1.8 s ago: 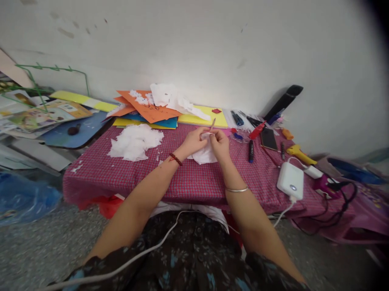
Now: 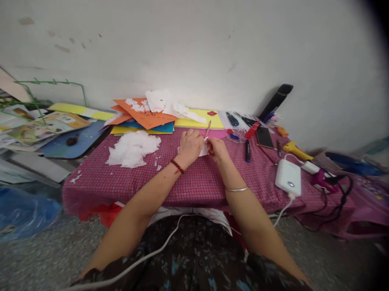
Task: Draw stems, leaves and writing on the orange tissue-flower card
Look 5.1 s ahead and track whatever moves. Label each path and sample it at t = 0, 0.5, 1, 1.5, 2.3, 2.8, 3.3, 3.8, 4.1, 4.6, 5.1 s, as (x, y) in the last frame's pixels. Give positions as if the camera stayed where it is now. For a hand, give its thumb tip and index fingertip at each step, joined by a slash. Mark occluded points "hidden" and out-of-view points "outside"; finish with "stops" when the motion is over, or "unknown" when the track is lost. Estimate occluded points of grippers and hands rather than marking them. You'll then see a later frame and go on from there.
white tissue sheet: (203, 149) (198, 157) (193, 137) (204, 136) (195, 154) stops
left hand: (204, 141)/(202, 144) (205, 141)/(204, 144) (187, 135)/(188, 136) (200, 143)/(202, 140) (202, 136)/(200, 141) (198, 137)/(199, 141) (200, 138)/(200, 142) stops
right hand: (206, 138)/(207, 143) (207, 139)/(208, 143) (211, 134)/(211, 138) (203, 138)/(203, 138) (202, 141)/(196, 139) (202, 140)/(197, 138) (203, 139)/(200, 137) stops

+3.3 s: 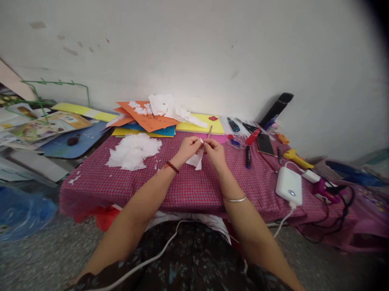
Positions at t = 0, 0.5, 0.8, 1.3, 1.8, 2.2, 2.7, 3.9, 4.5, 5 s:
white tissue sheet: (196, 158) (197, 158) (197, 159) (197, 159) (197, 159) (199, 153) (199, 155) (202, 143) (207, 141) (207, 141)
left hand: (201, 142)/(201, 147) (202, 143)/(201, 143) (200, 143)/(201, 143) (201, 143)/(201, 144) (202, 143)/(203, 145) (198, 143)/(196, 144) (205, 146)/(203, 145) (197, 139)/(194, 141) (204, 146)/(202, 152) (201, 138)/(197, 146)
right hand: (204, 144)/(202, 142) (204, 143)/(202, 144) (204, 142)/(203, 144) (205, 143)/(203, 144) (203, 143)/(202, 142) (212, 141)/(213, 143) (207, 143)/(208, 144) (199, 150)/(200, 147) (203, 146)/(204, 145) (208, 146)/(208, 142)

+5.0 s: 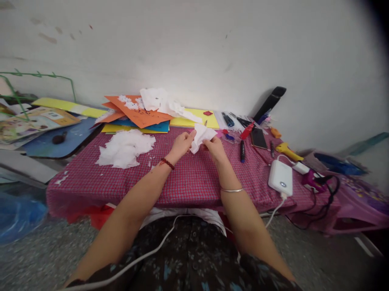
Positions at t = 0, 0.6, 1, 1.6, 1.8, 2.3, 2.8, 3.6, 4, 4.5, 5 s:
white tissue sheet: (202, 136) (198, 134) (198, 130) (191, 132) (191, 131) (210, 138) (207, 139) (195, 144) (201, 144) (197, 146) (199, 147)
white tissue sheet: hidden hidden hidden hidden hidden (162, 128) (175, 152) (164, 146) stops
left hand: (195, 133)/(192, 142) (189, 133)/(186, 138) (192, 134)/(189, 139) (174, 125)/(170, 131) (167, 121)/(162, 129) (153, 119)/(151, 122) (194, 137)/(189, 142) (196, 139)/(192, 142) (202, 142)/(200, 145) (200, 139)/(197, 141) (201, 138)/(199, 143)
right hand: (203, 141)/(202, 138) (206, 137)/(207, 138) (197, 142)/(198, 142) (205, 141)/(205, 140) (208, 143)/(208, 141) (219, 142)/(219, 140) (210, 141)/(209, 141) (199, 139)/(199, 138) (202, 137)/(203, 137) (198, 140)/(199, 137) (200, 138)/(200, 139)

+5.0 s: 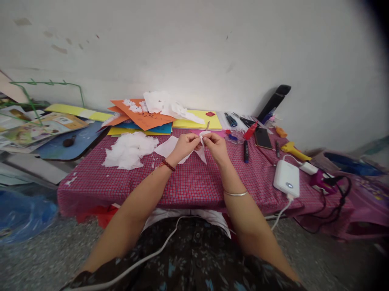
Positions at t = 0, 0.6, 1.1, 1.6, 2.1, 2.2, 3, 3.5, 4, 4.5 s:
white tissue sheet: (201, 148) (200, 149) (199, 149) (200, 150) (200, 151) (200, 151) (196, 151) (198, 150) (203, 137) (199, 140)
left hand: (203, 139)/(201, 144) (201, 141)/(200, 142) (201, 141)/(200, 143) (203, 143)/(202, 143) (204, 144)/(202, 143) (204, 144)/(201, 143) (201, 141)/(199, 142) (201, 143)/(199, 143) (192, 137)/(189, 137) (203, 135)/(200, 137)
right hand: (202, 138)/(203, 139) (203, 139)/(201, 140) (201, 139)/(200, 140) (203, 138)/(201, 140) (203, 139)/(202, 140) (203, 139)/(202, 140) (200, 142)/(200, 141) (202, 140)/(204, 142) (214, 135)/(217, 137) (204, 139)/(206, 140)

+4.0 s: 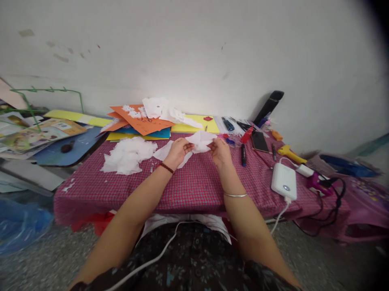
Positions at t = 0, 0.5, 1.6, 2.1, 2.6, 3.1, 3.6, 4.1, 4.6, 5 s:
white tissue sheet: (201, 141) (197, 144) (216, 141) (228, 136) (242, 131) (219, 153) (222, 155) stops
white tissue sheet: (164, 151) (164, 151) (164, 151) (164, 151) (164, 151) (164, 151) (180, 142) (186, 157) stops
white tissue sheet: hidden hidden (187, 140) (180, 143) (205, 135) (199, 153) (199, 153) hidden hidden hidden
left hand: (191, 141)/(187, 142) (201, 140)/(198, 141) (179, 143)/(177, 135) (171, 134)/(168, 133) (213, 147)/(210, 147) (188, 176)/(186, 173) (182, 142)/(183, 143) (190, 147)/(190, 147) (192, 149)/(192, 150) (191, 150)/(192, 151)
right hand: (212, 139)/(214, 141) (202, 143)/(204, 145) (232, 139)/(233, 140) unknown

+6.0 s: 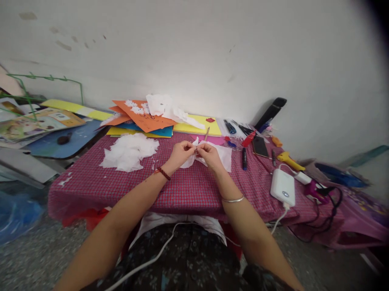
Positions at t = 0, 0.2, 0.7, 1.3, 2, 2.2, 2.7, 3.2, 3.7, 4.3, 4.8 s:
right hand: (195, 148)/(197, 150) (195, 149)/(196, 150) (196, 148)/(197, 151) (198, 148)/(199, 151) (198, 148)/(199, 151) (197, 149)/(199, 152) (197, 149)/(197, 152) (197, 149)/(199, 152) (200, 147)/(202, 150) (200, 142)/(202, 146) (204, 149)/(207, 151)

